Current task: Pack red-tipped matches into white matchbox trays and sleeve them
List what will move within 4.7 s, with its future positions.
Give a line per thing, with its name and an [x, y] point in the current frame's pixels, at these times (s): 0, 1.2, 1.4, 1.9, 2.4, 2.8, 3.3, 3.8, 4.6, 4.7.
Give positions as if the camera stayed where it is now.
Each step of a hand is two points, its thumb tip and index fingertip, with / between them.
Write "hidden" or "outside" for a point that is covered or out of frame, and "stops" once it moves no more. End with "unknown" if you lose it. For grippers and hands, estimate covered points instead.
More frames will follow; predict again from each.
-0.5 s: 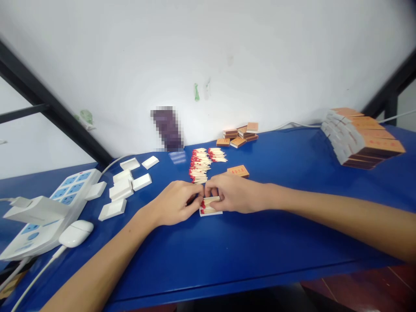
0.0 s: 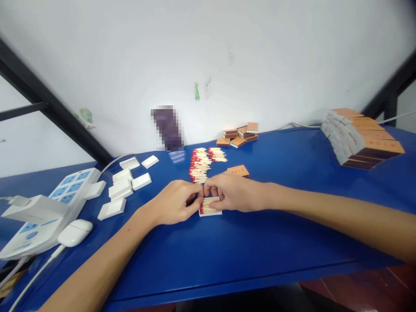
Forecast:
left hand: [200, 200]/[194, 206] [198, 201]/[192, 206] [199, 201]/[192, 207] [190, 181]/[192, 182] [193, 188]/[198, 181] [190, 191]/[197, 183] [187, 189]/[194, 182] [187, 189]/[192, 184] [189, 188]/[192, 189] [189, 188]/[192, 189]
right hand: [212, 208]/[211, 202] [217, 208]/[210, 205] [213, 208]/[208, 205] [213, 185]/[209, 188] [214, 187]/[203, 185] [214, 187]/[205, 186] [213, 187]/[202, 183] [213, 187]/[204, 185] [213, 188]/[205, 189] [213, 189]/[205, 189]

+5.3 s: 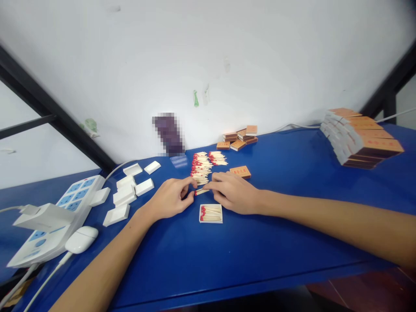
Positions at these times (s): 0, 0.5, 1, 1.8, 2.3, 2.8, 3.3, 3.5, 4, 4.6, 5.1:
left hand: [192, 194]/[196, 191] [189, 190]/[195, 185] [188, 191]/[195, 188] [189, 193]/[196, 192] [187, 189]/[195, 184] [188, 189]/[196, 183] [188, 191]/[194, 188] stops
right hand: [215, 192]/[206, 192] [212, 191]/[205, 188] [213, 191]/[204, 188] [214, 191]/[202, 185] [214, 190]/[202, 184] [214, 190]/[202, 186] [214, 191]/[204, 188] [214, 191]/[204, 188] [213, 191]/[203, 189] [214, 191]/[203, 184] [214, 190]/[209, 190]

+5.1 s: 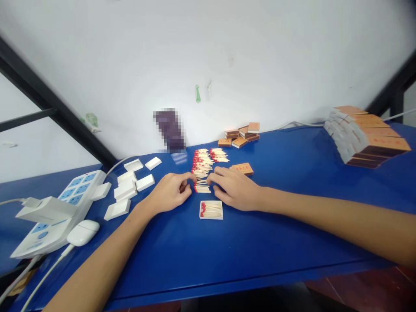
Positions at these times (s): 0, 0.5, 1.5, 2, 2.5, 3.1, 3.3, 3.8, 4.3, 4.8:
small bunch of red-tipped matches: [202, 189] [202, 189] [203, 189] [204, 188] [204, 188] [206, 188] [206, 187] [207, 187] [206, 183] [210, 206]
left hand: [188, 187]/[196, 184] [188, 188]/[196, 184] [196, 191]/[198, 186] [201, 191]/[199, 189] [203, 192]/[201, 190] [204, 190]/[199, 191] [205, 189]/[200, 191] [204, 190]/[200, 192] [204, 189]/[200, 194] [205, 206]/[203, 205]
right hand: [215, 187]/[210, 186] [215, 186]/[210, 183] [210, 189]/[204, 184] [208, 190]/[209, 189] [210, 189]/[211, 191] [210, 189]/[213, 191] [211, 188]/[216, 190] [213, 189]/[218, 192] [212, 187]/[219, 188] [218, 211]/[229, 214]

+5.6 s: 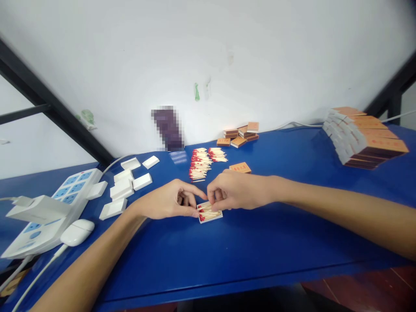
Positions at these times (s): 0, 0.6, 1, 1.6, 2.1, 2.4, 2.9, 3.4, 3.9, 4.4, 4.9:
white matchbox tray with matches: [209, 212] [208, 213] [208, 213] [209, 213] [209, 212] [210, 208] [212, 205] [211, 203] stops
left hand: [202, 218]/[208, 203] [206, 217]/[205, 205] [208, 216]/[204, 210] [205, 209]/[204, 209] [210, 229]/[202, 208] [209, 220]/[203, 207] [209, 214]/[205, 207] [209, 213]/[205, 203] [209, 214]/[205, 202] [210, 213]/[204, 205] [197, 186]/[196, 184]
right hand: [214, 211]/[215, 209] [209, 215]/[216, 208] [205, 208]/[217, 209] [213, 207]/[214, 206] [215, 211]/[217, 205] [215, 205]/[218, 208] [217, 207]/[219, 208] [216, 206]/[218, 204] [219, 204]/[219, 206] [216, 204]/[222, 206] [213, 184]/[212, 188]

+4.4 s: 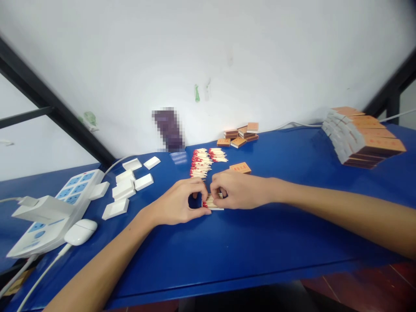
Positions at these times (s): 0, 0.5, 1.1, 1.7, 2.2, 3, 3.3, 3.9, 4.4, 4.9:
left hand: [211, 212]/[205, 204] [198, 186]/[196, 184] [193, 181]/[194, 181] [194, 182]/[195, 180] [193, 182]/[196, 181] [191, 186]/[196, 182] [191, 187]/[197, 180] [190, 185]/[195, 177] [191, 186]/[197, 180] [192, 188]/[199, 182]
right hand: [216, 203]/[223, 205] [214, 183]/[213, 188] [212, 177]/[204, 176] [214, 180]/[203, 179] stops

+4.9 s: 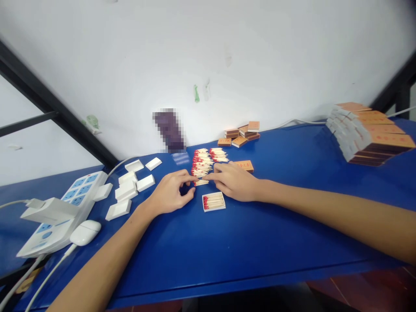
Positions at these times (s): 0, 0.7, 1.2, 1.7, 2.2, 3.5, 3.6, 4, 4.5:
small bunch of red-tipped matches: [202, 183] [202, 183] [202, 183] [204, 185] [205, 186] [211, 200] [211, 200] hidden hidden
left hand: [193, 188]/[200, 183] [190, 189]/[202, 181] [197, 187]/[198, 184] [201, 187]/[201, 188] [202, 188]/[200, 188] [205, 204]/[202, 209] [205, 205]/[202, 211] [203, 209]/[206, 200] [209, 211]/[214, 199]
right hand: [216, 181]/[203, 180] [216, 181]/[203, 181] [212, 182]/[205, 181] [211, 184]/[210, 186] [213, 185]/[214, 189] [223, 209]/[224, 211] [223, 210]/[225, 213] [220, 208]/[227, 212] [217, 202]/[225, 201]

